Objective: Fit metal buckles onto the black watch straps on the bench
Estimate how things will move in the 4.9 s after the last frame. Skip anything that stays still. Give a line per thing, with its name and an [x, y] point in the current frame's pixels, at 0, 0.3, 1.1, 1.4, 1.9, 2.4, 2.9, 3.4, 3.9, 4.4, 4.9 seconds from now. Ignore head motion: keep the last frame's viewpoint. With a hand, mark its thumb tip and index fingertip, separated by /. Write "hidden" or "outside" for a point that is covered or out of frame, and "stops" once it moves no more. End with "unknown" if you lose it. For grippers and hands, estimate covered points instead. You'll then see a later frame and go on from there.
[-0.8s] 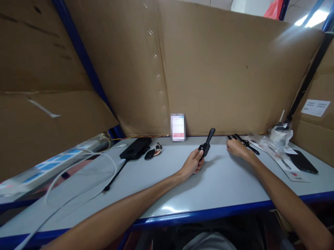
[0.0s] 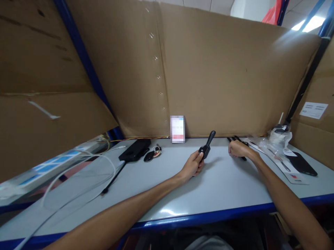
black watch with strap: [206, 151] [207, 152] [207, 154] [206, 155] [204, 160] [205, 162] [206, 160] [206, 160] [208, 161] stops
left hand: [206, 151]/[202, 158] [208, 153]/[204, 158] [209, 154]/[206, 159] [209, 155]/[206, 160] [208, 160]/[205, 160] [206, 162]/[204, 162] [205, 160]/[204, 160] [207, 160]/[205, 160] [208, 160]/[207, 160] stops
right hand: [232, 153]/[230, 155] [215, 148]/[214, 148] [210, 153]/[205, 151] [210, 155]/[204, 157] [210, 154]/[204, 155] [208, 157]/[205, 160] [210, 155]/[206, 160] [208, 156]/[201, 160] [209, 156]/[201, 158] [206, 157]/[208, 159] [207, 156]/[207, 157]

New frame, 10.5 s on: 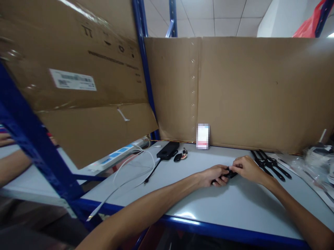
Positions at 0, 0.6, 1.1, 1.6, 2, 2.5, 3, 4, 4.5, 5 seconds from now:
black watch with strap: [231, 173] [232, 174] [232, 173] [232, 173] [231, 173] [231, 174] [231, 174] [232, 174] [229, 163] [228, 160]
right hand: [229, 167]/[236, 174] [230, 166]/[235, 172] [228, 167]/[234, 174] [230, 166]/[235, 173] [229, 166]/[231, 173] [228, 167]/[233, 174] [230, 167]/[238, 174] [230, 171]/[231, 170] [233, 156]/[233, 160] [231, 155]/[233, 166]

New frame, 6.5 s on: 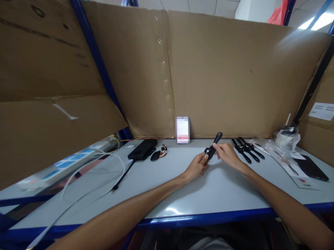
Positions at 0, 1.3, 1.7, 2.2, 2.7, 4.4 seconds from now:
black watch with strap: [210, 151] [211, 154] [211, 153] [215, 159] [229, 147] [229, 147]
left hand: [211, 153]/[208, 160] [211, 156]/[208, 161] [210, 156]/[208, 161] [206, 150]/[206, 156] [204, 158]/[208, 158] unknown
right hand: [213, 144]/[216, 154] [209, 152]/[211, 151] [225, 146]/[215, 140] [223, 161]/[222, 162] [239, 153]/[235, 152] [231, 151]/[234, 151]

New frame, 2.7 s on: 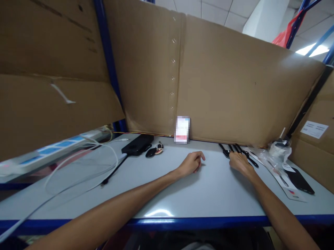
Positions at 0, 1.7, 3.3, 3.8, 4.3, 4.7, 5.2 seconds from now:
black watch with strap: [246, 154] [246, 154] [246, 154] [246, 154] [246, 148] [245, 144] [212, 169]
right hand: [235, 160]/[231, 158] [228, 156]/[230, 157] [229, 152]/[230, 152] [250, 160]/[251, 159] unknown

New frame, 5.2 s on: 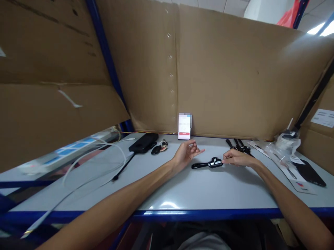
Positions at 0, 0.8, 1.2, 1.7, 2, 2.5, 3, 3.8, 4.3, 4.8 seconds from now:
black watch with strap: [215, 163] [210, 165] [210, 165] [204, 165] [204, 163] stops
left hand: [197, 141]/[193, 144] [204, 144]/[198, 151] [204, 155]/[205, 155] [208, 171]/[203, 163] [208, 168]/[205, 162] [208, 167]/[207, 161] stops
right hand: [221, 162]/[227, 165] [213, 152]/[212, 157] [226, 146]/[225, 149] [207, 161]/[212, 163] [208, 160]/[211, 162] [210, 160]/[210, 160] [210, 160]/[207, 160] [215, 159]/[209, 163] stops

